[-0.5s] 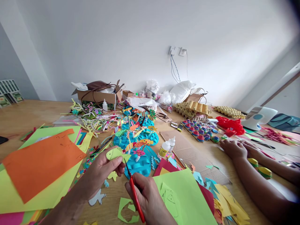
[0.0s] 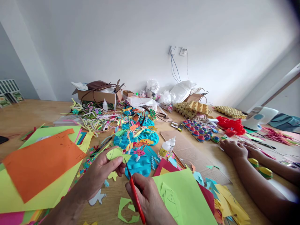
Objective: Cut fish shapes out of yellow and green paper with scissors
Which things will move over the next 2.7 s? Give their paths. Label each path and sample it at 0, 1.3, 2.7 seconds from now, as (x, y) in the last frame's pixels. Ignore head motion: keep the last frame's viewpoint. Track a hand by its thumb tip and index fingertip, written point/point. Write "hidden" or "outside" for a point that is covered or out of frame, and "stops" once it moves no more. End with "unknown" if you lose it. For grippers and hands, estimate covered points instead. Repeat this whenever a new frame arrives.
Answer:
light green paper fish cutout: (117, 154) (120, 155) (126, 171)
left hand: (123, 157)/(124, 166) (126, 156)/(123, 154) (128, 162)/(126, 168)
right hand: (127, 183)/(137, 195) (128, 182)/(135, 194) (130, 179)/(130, 197)

